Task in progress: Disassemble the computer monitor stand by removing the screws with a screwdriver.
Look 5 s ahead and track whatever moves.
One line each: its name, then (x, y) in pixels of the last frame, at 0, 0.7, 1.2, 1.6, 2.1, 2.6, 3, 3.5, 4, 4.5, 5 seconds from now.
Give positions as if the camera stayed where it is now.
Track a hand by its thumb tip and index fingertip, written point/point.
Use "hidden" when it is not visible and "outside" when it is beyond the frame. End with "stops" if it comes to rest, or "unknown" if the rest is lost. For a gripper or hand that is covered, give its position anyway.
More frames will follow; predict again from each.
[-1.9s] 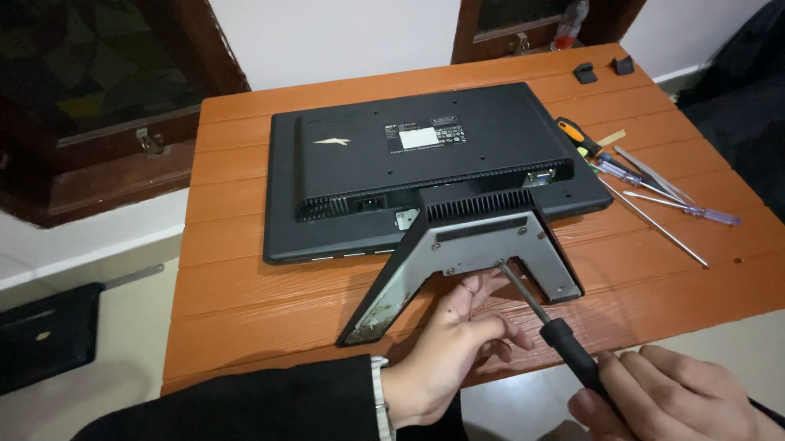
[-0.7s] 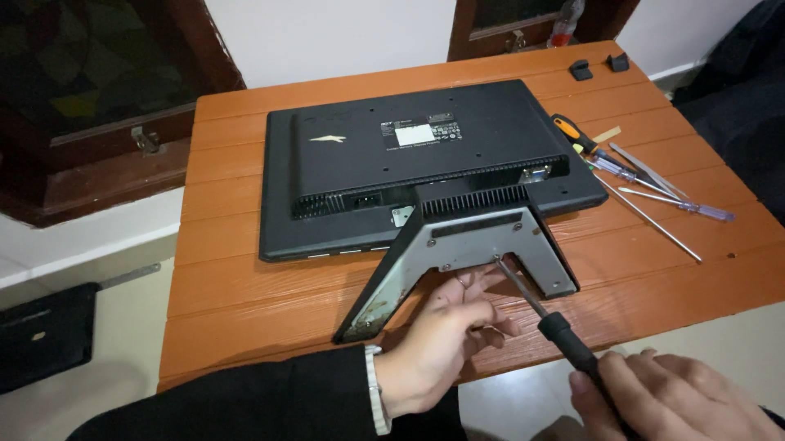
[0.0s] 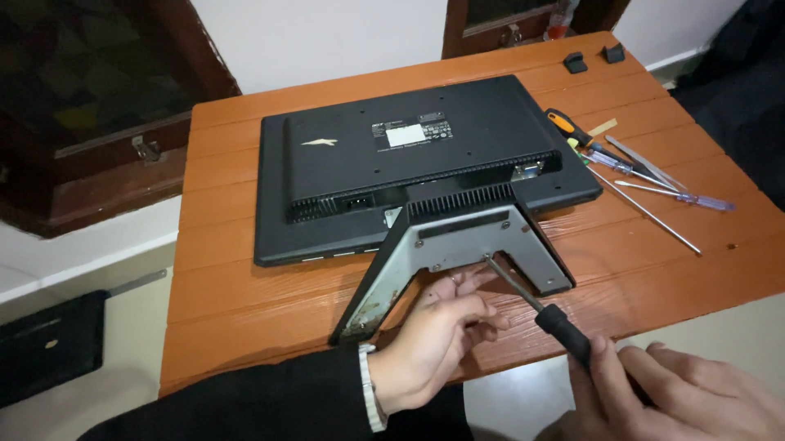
black-handled screwdriver: (557, 325) (556, 330) (546, 340) (557, 339) (557, 335) (563, 334) (556, 341) (557, 340) (564, 340) (559, 346) (553, 346)
left hand: (490, 306)/(496, 275) (489, 310)/(496, 272) (493, 317)/(500, 272) (499, 319)/(505, 277) (498, 320)/(502, 277) (498, 318)/(508, 279) (499, 321)/(503, 280) (496, 320)/(509, 279) (494, 294)/(493, 296) (489, 276)/(502, 284) (487, 269)/(505, 281)
right hand: (597, 376)/(568, 348) (586, 388)/(618, 392) (588, 422)/(578, 370) (604, 434)/(591, 352) (585, 393)/(561, 356) (595, 389)/(590, 367) (579, 387)/(627, 397) (579, 398)/(611, 365) (579, 391)/(613, 363) (599, 397)/(605, 371) (651, 373)/(600, 370)

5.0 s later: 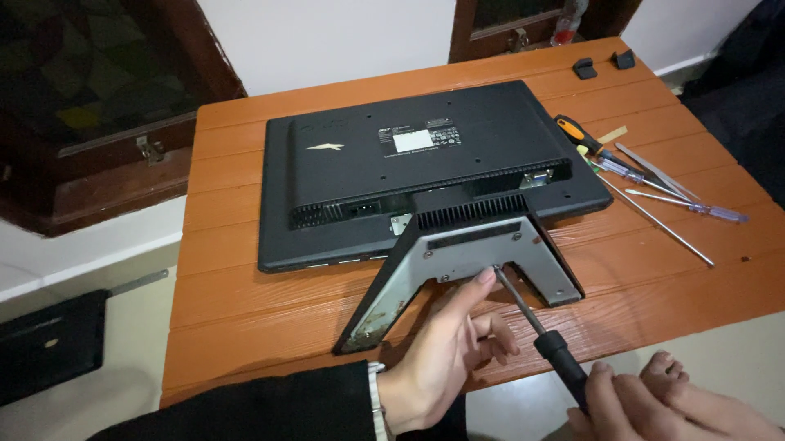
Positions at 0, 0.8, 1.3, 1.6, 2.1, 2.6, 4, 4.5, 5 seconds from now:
left hand: (488, 270)/(506, 282) (493, 271)/(505, 282) (495, 273)/(506, 278) (481, 277)/(510, 283) (485, 279)/(513, 284) (488, 283)/(510, 287) (529, 325)/(522, 267) (528, 319)/(535, 289) (523, 312)/(527, 297)
right hand: (650, 376)/(600, 371) (569, 405)/(603, 382) (605, 401)/(607, 399) (593, 397)/(625, 380) (599, 394)/(579, 381) (597, 394)/(599, 413) (579, 434)/(547, 404) (583, 414)/(531, 417) (619, 403)/(565, 409)

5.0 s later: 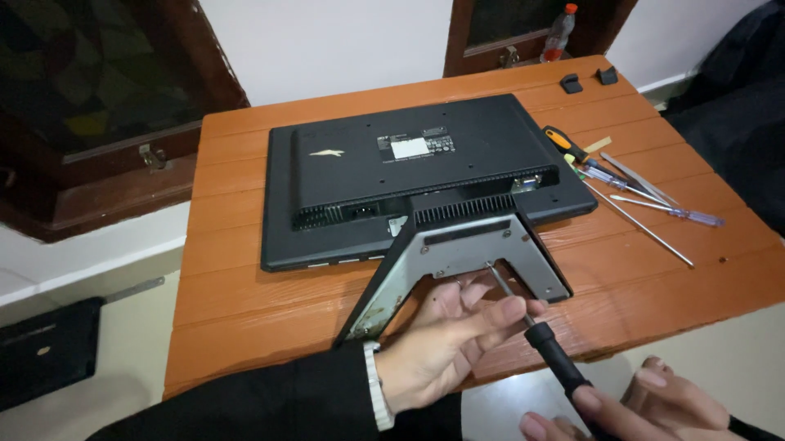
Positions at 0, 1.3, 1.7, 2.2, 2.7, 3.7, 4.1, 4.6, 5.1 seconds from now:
black-handled screwdriver: (543, 339) (535, 340) (528, 343) (524, 349) (500, 363) (605, 404) (595, 323) (592, 320) (734, 215)
small metal screw: (488, 265) (489, 267) (493, 265) (496, 272) (504, 276) (546, 321) (544, 313) (556, 323) (726, 214)
left hand: (518, 305)/(522, 291) (481, 270)/(493, 278) (486, 270)/(501, 278) (493, 271)/(508, 276) (496, 275)/(511, 275) (526, 317)/(486, 271) (529, 327)/(478, 269) (544, 346)/(475, 271) (533, 322)/(493, 265)
right hand: (611, 397)/(560, 402) (562, 428)/(568, 393) (627, 422)/(622, 386) (741, 393)/(677, 377) (657, 350)/(537, 420) (558, 388)/(600, 386) (575, 342)/(547, 319) (586, 340)/(547, 335) (726, 242)/(715, 234)

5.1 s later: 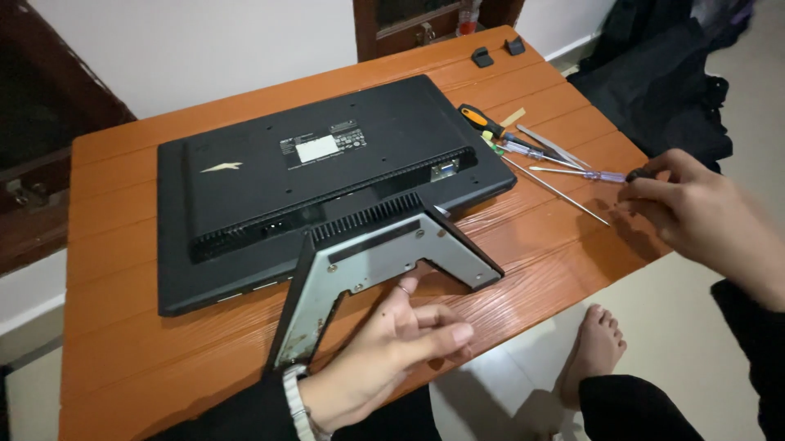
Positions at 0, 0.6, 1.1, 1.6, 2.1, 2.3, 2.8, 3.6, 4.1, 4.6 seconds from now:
black-handled screwdriver: (639, 178) (653, 167) (596, 207) (518, 262) (449, 319) (464, 305) (451, 301) (460, 301) (460, 294) (457, 294)
V-shaped monitor stand: (375, 254) (376, 252) (374, 257) (343, 244) (349, 250) (348, 251) (354, 252) (363, 248) (370, 246) (367, 243)
small metal screw: (619, 202) (582, 233) stops
small metal screw: (420, 233) (420, 233) (420, 233) (420, 233) (420, 233) (420, 233) (395, 228) (409, 223) stops
left hand: (462, 328)/(424, 265) (453, 317)/(423, 268) (430, 319)/(421, 293) (422, 290)/(398, 264) (448, 311)/(423, 303) (449, 306)/(419, 307) (449, 314)/(422, 313) (450, 317)/(432, 314) (456, 305)/(438, 304) (453, 301)/(437, 299)
right hand: (635, 204)/(625, 197) (655, 196)/(622, 177) unknown

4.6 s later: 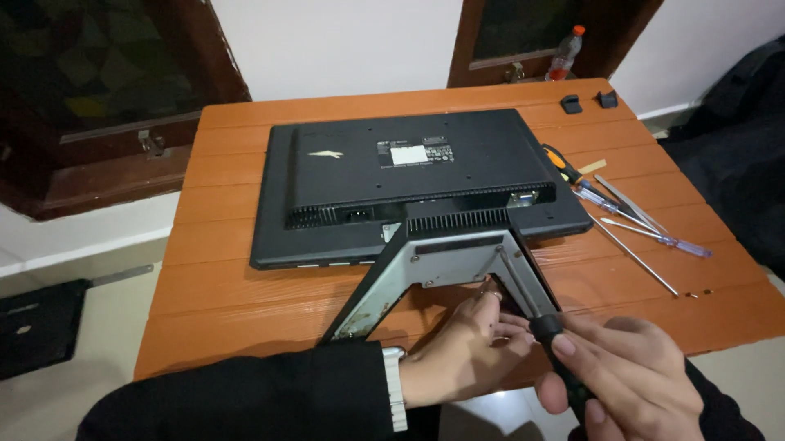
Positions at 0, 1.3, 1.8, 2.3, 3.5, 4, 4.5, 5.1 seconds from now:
black-handled screwdriver: (547, 328) (557, 307) (556, 310) (561, 316) (553, 316) (557, 314) (550, 314) (559, 314)
right hand: (603, 393)/(563, 340) (607, 351)/(561, 314) (577, 376)/(584, 356) (571, 359)/(578, 362) (558, 417)/(564, 360) (570, 375)/(580, 365) (574, 368)/(578, 358) (586, 375)/(557, 349)

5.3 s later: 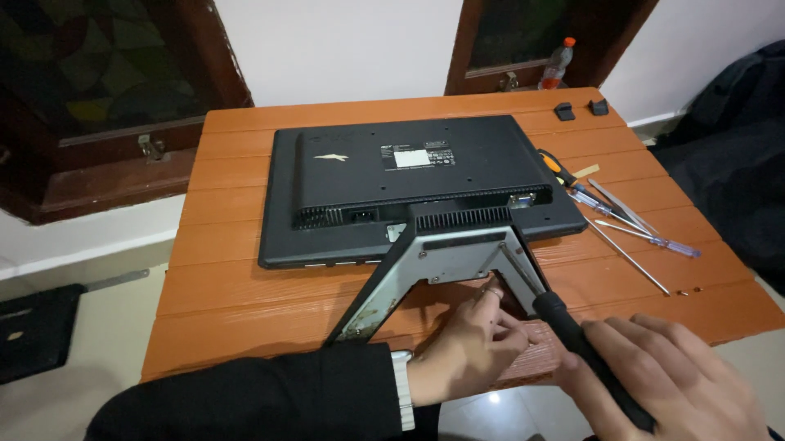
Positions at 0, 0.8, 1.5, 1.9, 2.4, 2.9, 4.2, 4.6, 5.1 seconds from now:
black-handled screwdriver: (553, 311) (554, 315) (566, 299) (571, 294) (580, 303) (568, 307) (562, 305) (558, 304) (567, 298)
V-shaped monitor stand: (460, 256) (466, 254) (468, 251) (471, 249) (476, 253) (479, 253) (473, 251) stops
small metal screw: (502, 246) (508, 243) (505, 242) (508, 239) (522, 243) (514, 244) (507, 243) stops
left hand: (524, 332)/(509, 330) (541, 341)/(515, 328) (530, 326)/(516, 313) (531, 309)/(505, 273) (532, 314)/(519, 278) (534, 316)/(518, 279) (517, 306)/(528, 283) (517, 305)/(520, 279) (517, 308)/(503, 284)
right hand: (562, 353)/(560, 351) (581, 362)/(588, 321) (575, 372)/(579, 320) (591, 340)/(629, 352) (604, 355)/(635, 377) (583, 357)/(582, 354) (586, 369)/(597, 359) (584, 408)/(582, 356) (592, 378)/(584, 318)

